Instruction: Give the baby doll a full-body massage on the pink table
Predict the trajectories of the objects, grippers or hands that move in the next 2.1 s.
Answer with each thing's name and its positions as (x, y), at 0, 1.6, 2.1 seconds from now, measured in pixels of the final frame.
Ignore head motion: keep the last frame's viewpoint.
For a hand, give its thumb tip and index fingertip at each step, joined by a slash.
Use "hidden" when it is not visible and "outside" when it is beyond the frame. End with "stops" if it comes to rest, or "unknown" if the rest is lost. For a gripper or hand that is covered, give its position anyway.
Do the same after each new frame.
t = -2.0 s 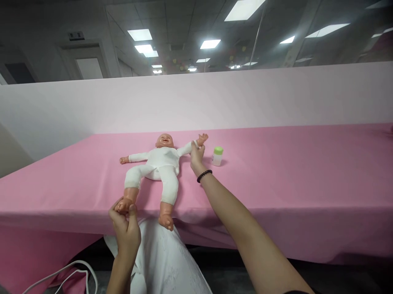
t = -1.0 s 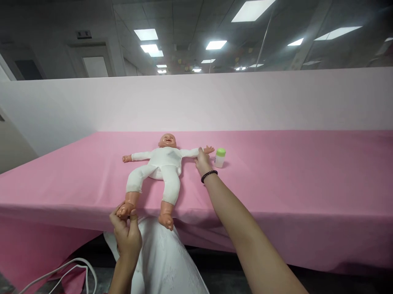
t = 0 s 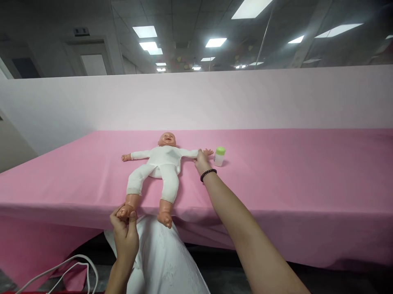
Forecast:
left hand: (131, 212)/(123, 208) (136, 191)/(129, 187) (148, 179)/(144, 173)
right hand: (200, 147)/(204, 143) (182, 144)/(189, 137) (172, 153)/(171, 143)

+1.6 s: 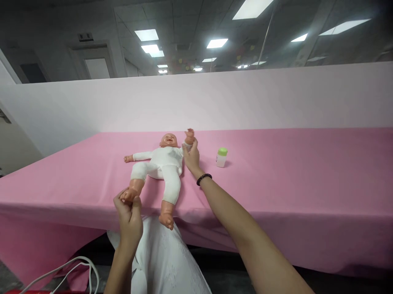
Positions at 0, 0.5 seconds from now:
left hand: (139, 191)/(132, 187) (151, 179)/(146, 173)
right hand: (184, 145)/(191, 137) (174, 154)/(173, 144)

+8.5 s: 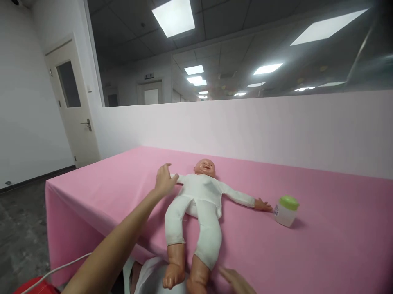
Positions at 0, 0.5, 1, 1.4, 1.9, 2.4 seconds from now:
left hand: (175, 173)/(171, 165) (166, 175)/(162, 175) (180, 170)/(175, 166) (186, 179)/(189, 170) (173, 170)/(171, 169) (181, 176)/(182, 168)

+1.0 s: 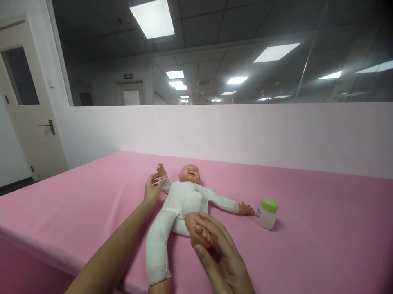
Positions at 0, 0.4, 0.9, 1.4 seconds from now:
left hand: (163, 179)/(158, 174) (169, 189)/(172, 179) (155, 179)/(153, 178) (165, 186)/(165, 177)
right hand: (200, 241)/(196, 220) (184, 216)/(180, 201) unknown

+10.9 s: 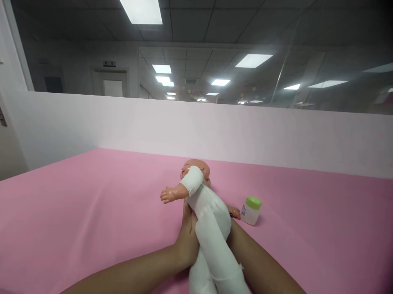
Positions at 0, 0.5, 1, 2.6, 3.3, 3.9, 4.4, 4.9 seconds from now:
baby doll in white: (210, 211) (205, 211) (195, 211) (176, 204) (185, 213) (185, 216) stops
left hand: (203, 210)/(198, 193) (193, 200)/(209, 210) (184, 223)/(191, 217) (158, 200)/(161, 209) (173, 185)/(169, 199) (178, 193)/(180, 194) (176, 193)/(178, 199) unknown

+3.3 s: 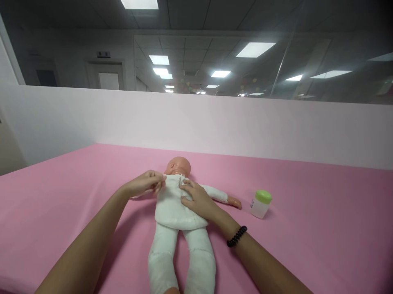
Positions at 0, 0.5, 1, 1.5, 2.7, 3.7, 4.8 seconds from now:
left hand: (168, 178)/(164, 191) (174, 186)/(176, 187) (172, 186)/(175, 191) unknown
right hand: (183, 199)/(178, 189) (183, 187)/(180, 186) (182, 188)/(179, 190) (181, 192)/(179, 194) (182, 203)/(185, 205) (179, 217)/(182, 213) (181, 200)/(181, 199)

